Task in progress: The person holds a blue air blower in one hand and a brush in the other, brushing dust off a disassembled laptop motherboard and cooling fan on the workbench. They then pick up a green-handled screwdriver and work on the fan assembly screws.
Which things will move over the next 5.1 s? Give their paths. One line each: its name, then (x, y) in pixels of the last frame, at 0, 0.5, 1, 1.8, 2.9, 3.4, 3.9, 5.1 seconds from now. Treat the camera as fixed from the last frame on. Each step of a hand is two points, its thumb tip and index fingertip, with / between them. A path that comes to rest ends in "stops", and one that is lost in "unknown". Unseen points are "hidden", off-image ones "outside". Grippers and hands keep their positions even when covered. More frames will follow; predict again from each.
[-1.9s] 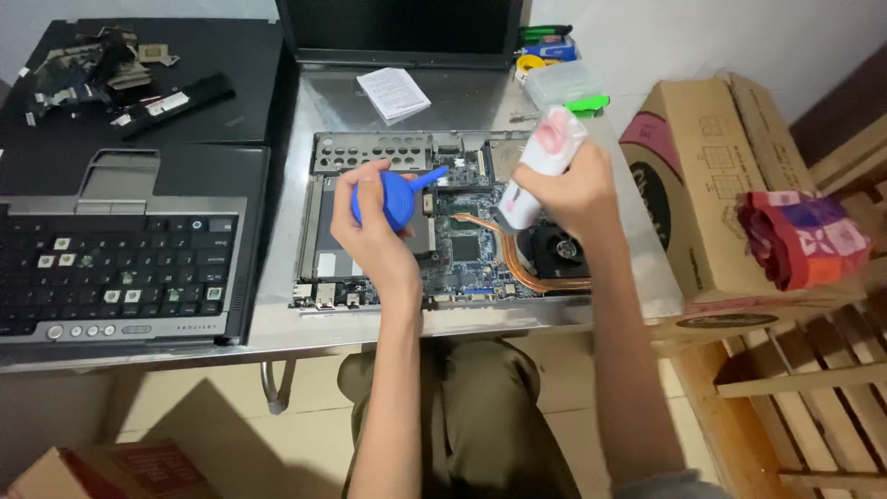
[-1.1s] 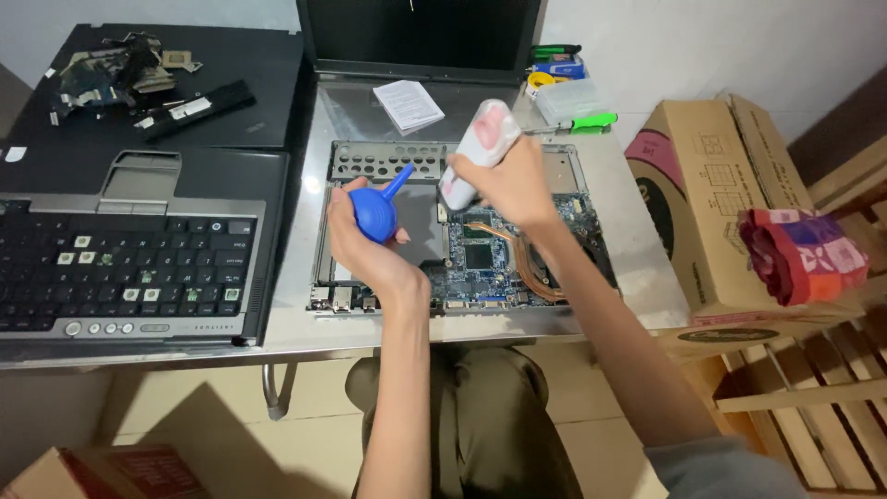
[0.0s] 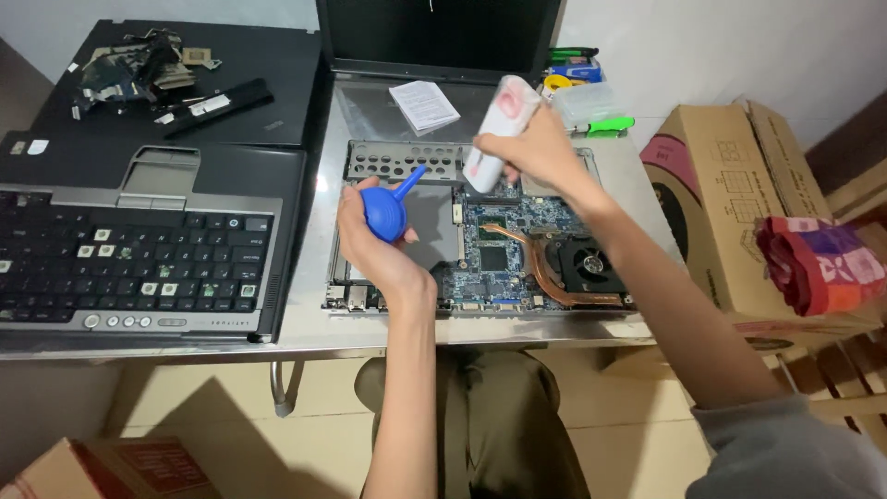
blue rubber air blower: (385, 212) (386, 213) (390, 213) (392, 214) (408, 213) (413, 213) (413, 214) (421, 215)
white and pink cleaning brush: (499, 134) (524, 102) (534, 113) (511, 139) (539, 120) (590, 104) (606, 112) (600, 137)
left hand: (341, 192)/(375, 182) (343, 193)/(378, 183) (348, 193)/(383, 184) (351, 195)/(386, 182) (369, 188)/(402, 181) (375, 187)/(408, 181) (376, 189)/(408, 182) (386, 187)/(419, 184)
right hand: (478, 142)/(491, 128) (502, 99)/(516, 110) (513, 119)/(535, 106) (491, 149)/(510, 136) (518, 129)/(533, 129) (574, 108)/(593, 95) (589, 114)/(610, 99) (584, 138)/(601, 131)

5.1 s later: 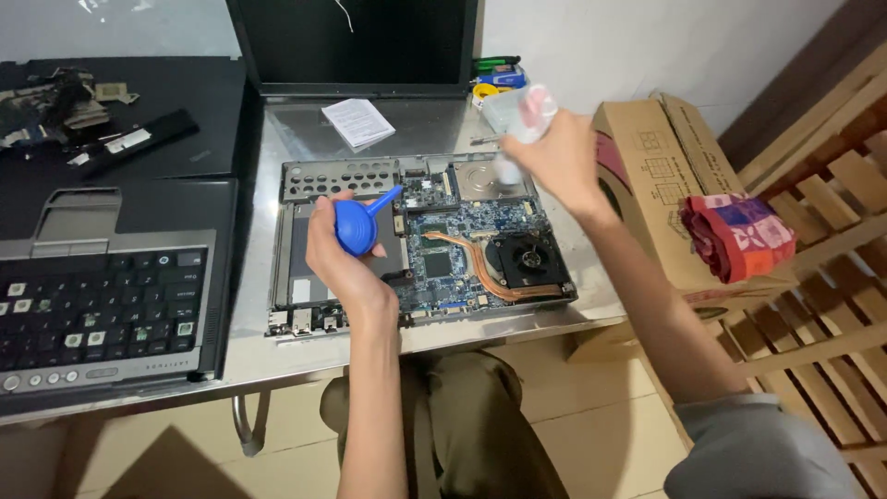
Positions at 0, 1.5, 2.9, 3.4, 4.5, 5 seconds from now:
white and pink cleaning brush: (524, 134) (563, 178) (532, 180) (499, 179) (538, 232) (518, 229)
right hand: (509, 137)/(524, 129) (544, 185)/(561, 178) (513, 189)/(521, 185) (476, 193)/(485, 175) (518, 249)/(520, 230) (496, 251)/(496, 228)

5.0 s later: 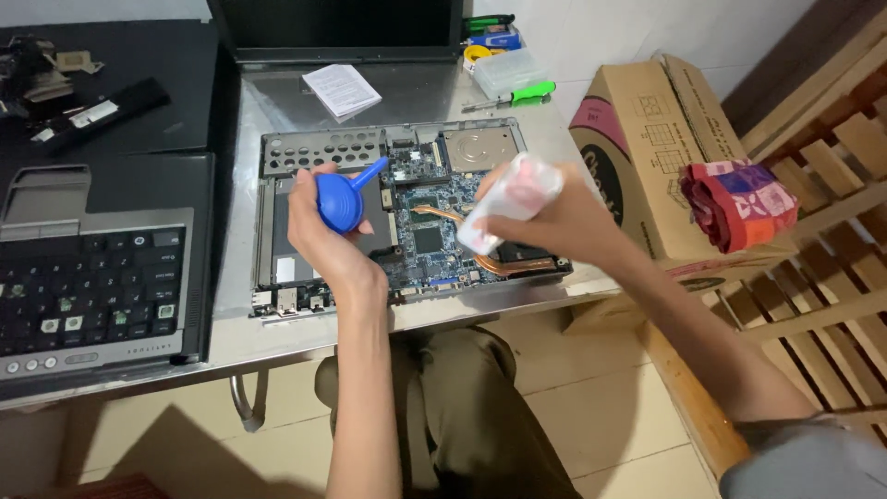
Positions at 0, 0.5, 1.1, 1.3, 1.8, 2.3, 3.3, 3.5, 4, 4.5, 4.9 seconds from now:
white and pink cleaning brush: (509, 204) (593, 208) (594, 230) (578, 173) (579, 198) (550, 202) (573, 191) (561, 148) (576, 149) (575, 129) (566, 145)
left hand: (294, 176)/(333, 168) (295, 178)/(333, 172) (308, 176)/(342, 169) stops
right hand: (485, 228)/(485, 203) (570, 221)/(572, 204) (575, 243)/(574, 227) (550, 188)/(555, 174) (553, 208)/(560, 200) (529, 216)/(538, 195) (549, 202)/(566, 191) (537, 160)/(554, 155) (549, 162)/(560, 148) (550, 143)/(559, 113) (549, 153)/(558, 141)

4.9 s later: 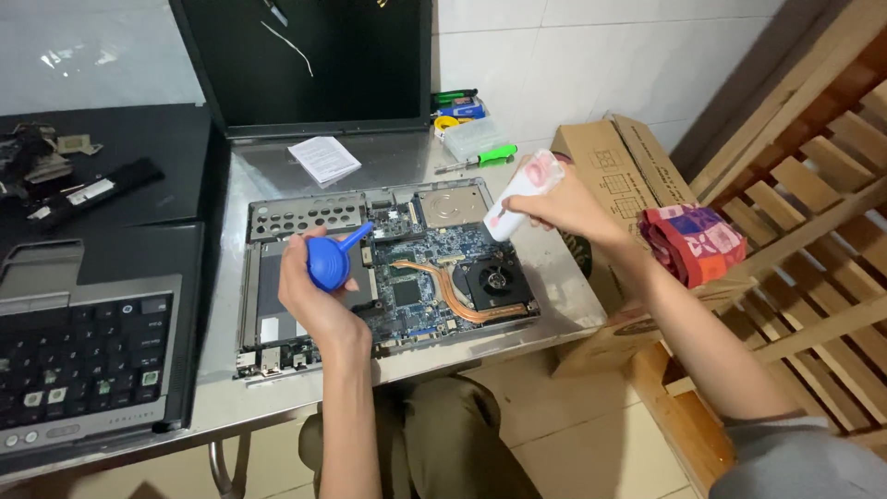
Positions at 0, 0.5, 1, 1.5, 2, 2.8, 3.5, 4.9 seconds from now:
blue rubber air blower: (330, 261) (329, 259) (329, 261) (329, 261) (329, 262) (325, 263) (327, 263) (146, 325)
white and pink cleaning brush: (523, 195) (504, 198) (537, 226) (512, 245) (528, 236) (501, 255) (446, 271) (307, 302)
left hand: (288, 240)/(322, 231) (287, 239)/(324, 230) (287, 240)/(322, 232) (288, 241)/(324, 232) (287, 240)/(321, 231) (282, 242)/(318, 233) (285, 242)/(321, 233) (78, 331)/(125, 300)
right hand: (507, 203)/(516, 192) (493, 206)/(494, 189) (519, 241)/(527, 219) (497, 258)/(499, 228) (514, 251)/(516, 231) (492, 264)/(487, 251) (427, 298)/(424, 278) (297, 338)/(305, 318)

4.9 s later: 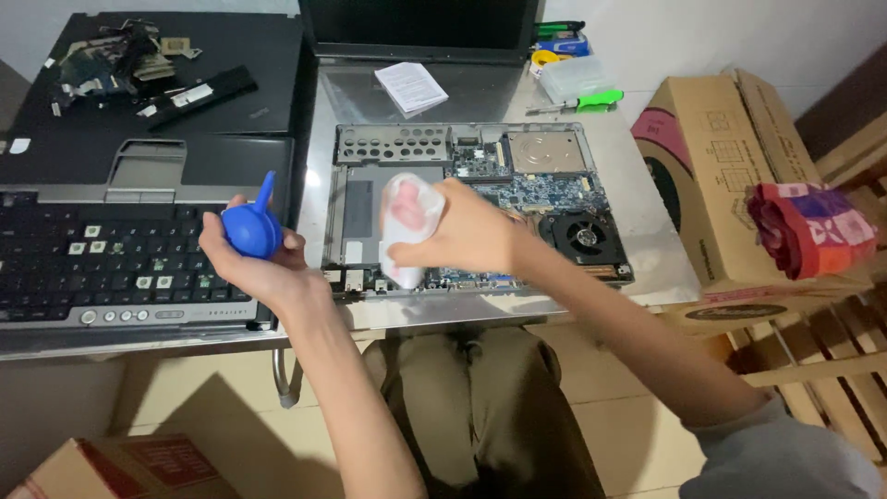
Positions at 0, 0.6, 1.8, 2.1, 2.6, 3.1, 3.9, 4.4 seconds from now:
blue rubber air blower: (252, 227) (255, 227) (239, 234) (253, 232) (282, 222) (347, 205) (423, 207) (448, 213)
white and pink cleaning brush: (407, 229) (421, 222) (417, 221) (425, 222) (464, 207) (493, 205) (538, 218) (589, 232)
left hand: (198, 222)/(235, 201) (198, 220)/(233, 202) (181, 229)/(221, 206) (197, 228)/(230, 211) (228, 213)/(264, 197) (298, 185)/(337, 173) (385, 181)/(415, 175) (411, 187)/(441, 181)
right hand: (396, 261)/(401, 244) (417, 253)/(403, 228) (411, 252)/(413, 227) (428, 255)/(440, 242) (454, 236)/(459, 220) (482, 231)/(476, 213) (531, 248)/(528, 228) (577, 261)/(572, 233)

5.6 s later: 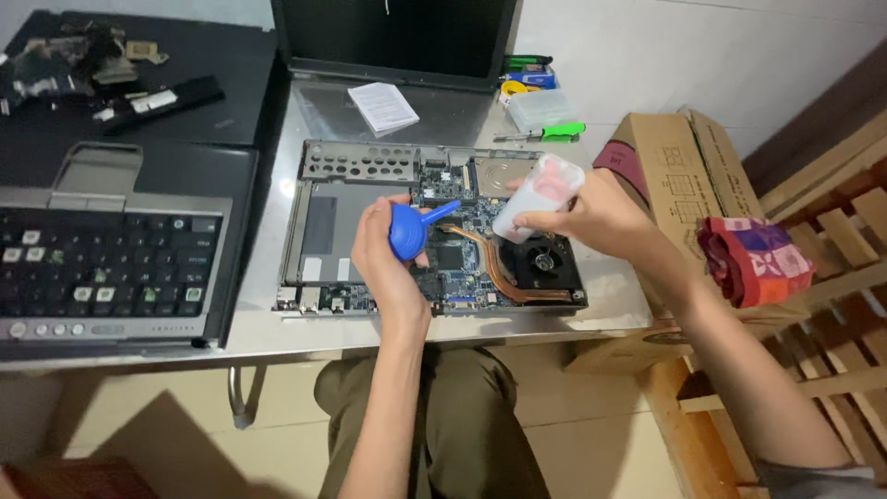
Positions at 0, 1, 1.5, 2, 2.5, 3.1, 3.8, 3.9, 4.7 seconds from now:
blue rubber air blower: (409, 230) (403, 232) (413, 233) (405, 234) (403, 234) (374, 230) (304, 239) (291, 242) (282, 245)
white and pink cleaning brush: (538, 198) (591, 203) (590, 181) (597, 195) (567, 120) (456, 111) (454, 111) (431, 105) (433, 95)
left hand: (375, 202)/(404, 200) (369, 203)/(399, 199) (381, 203)/(412, 201) (372, 203)/(404, 203) (370, 205)/(401, 202) (336, 206)/(368, 199) (252, 231)/(291, 214) (239, 241)/(279, 218) (224, 247)/(266, 221)
right hand: (520, 223)/(518, 192) (577, 225)/(584, 213) (573, 184)/(571, 159) (579, 205)/(585, 196) (552, 122)/(560, 128) (444, 124)/(461, 114) (440, 127)/(462, 114) (411, 121)/(433, 105) (412, 99)/(427, 111)

